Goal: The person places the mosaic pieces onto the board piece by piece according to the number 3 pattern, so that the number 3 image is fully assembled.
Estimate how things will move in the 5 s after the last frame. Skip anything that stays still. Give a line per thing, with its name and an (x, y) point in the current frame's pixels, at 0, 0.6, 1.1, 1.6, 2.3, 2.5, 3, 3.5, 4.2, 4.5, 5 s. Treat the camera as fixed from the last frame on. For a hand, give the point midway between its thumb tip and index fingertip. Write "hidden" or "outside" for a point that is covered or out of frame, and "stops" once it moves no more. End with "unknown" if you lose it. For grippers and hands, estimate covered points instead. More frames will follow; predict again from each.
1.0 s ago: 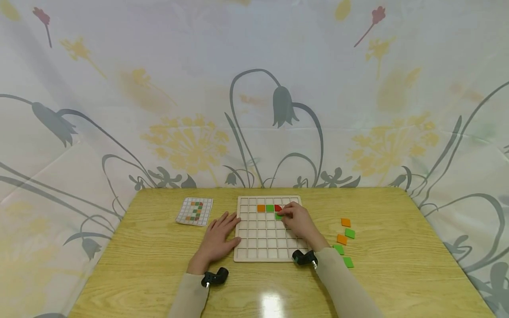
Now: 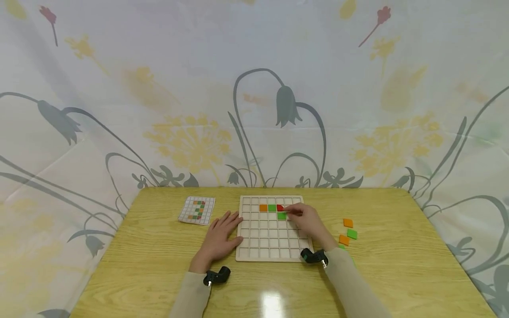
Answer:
right hand: (288, 213) (308, 213) (331, 217) (351, 223) (345, 238) (344, 239) (344, 240) (343, 241) (344, 238) (345, 237) (342, 232)

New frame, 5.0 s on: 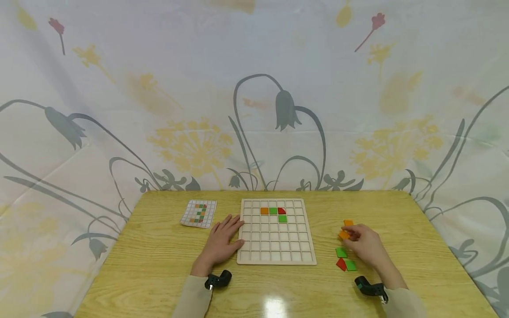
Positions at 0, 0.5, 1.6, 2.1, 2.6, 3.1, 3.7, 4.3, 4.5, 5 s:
orange square mosaic tile: (344, 235) (328, 229) (297, 227) (288, 227) (284, 228) stops
right hand: (343, 234) (328, 227) (297, 226) (289, 226) (284, 228) (285, 228) stops

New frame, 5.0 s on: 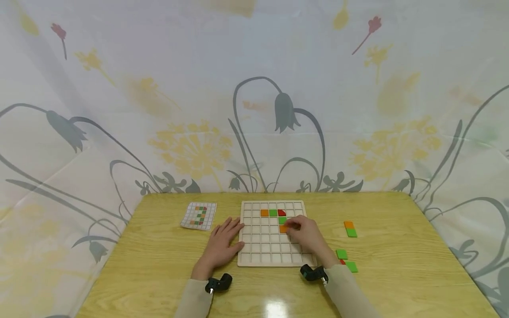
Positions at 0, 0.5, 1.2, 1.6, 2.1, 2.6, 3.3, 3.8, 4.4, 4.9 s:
green square mosaic tile: (342, 254) (342, 254) (342, 254) (342, 254) (342, 254) (341, 252) (343, 251) (343, 249) (340, 245) (331, 239)
right hand: (288, 227) (295, 225) (326, 232) (343, 240) (341, 250) (340, 249) (339, 248) (340, 248) (338, 243) (329, 238)

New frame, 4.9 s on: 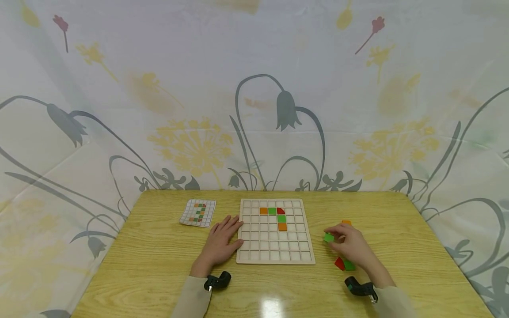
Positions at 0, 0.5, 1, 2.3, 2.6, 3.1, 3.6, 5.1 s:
green square mosaic tile: (329, 238) (312, 236) (300, 230) (275, 227) stops
right hand: (327, 237) (311, 235) (300, 229) (275, 226) (275, 227) (274, 228) (274, 228) (279, 221)

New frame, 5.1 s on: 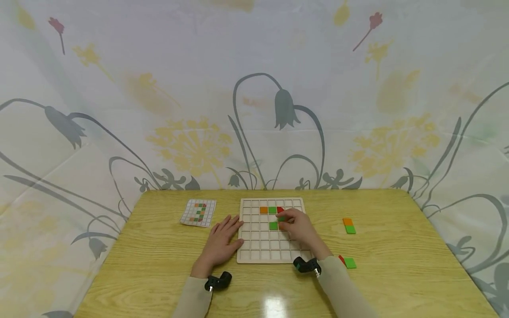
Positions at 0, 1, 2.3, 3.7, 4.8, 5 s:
green square mosaic tile: (350, 263) (350, 263) (350, 263) (349, 257) (347, 252) (344, 248)
right hand: (280, 220) (312, 226) (346, 257) (344, 256) (343, 249) (339, 246)

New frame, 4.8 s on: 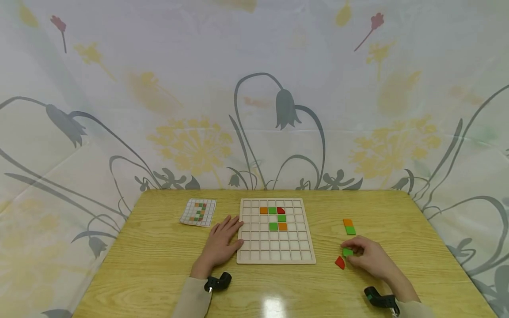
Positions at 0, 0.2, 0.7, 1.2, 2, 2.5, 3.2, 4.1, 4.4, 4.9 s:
green square mosaic tile: (348, 253) (344, 249) (328, 243) (311, 240) (296, 236) (289, 235) (284, 236) stops
right hand: (343, 250) (339, 247) (325, 242) (307, 241) (294, 236) (287, 236) stops

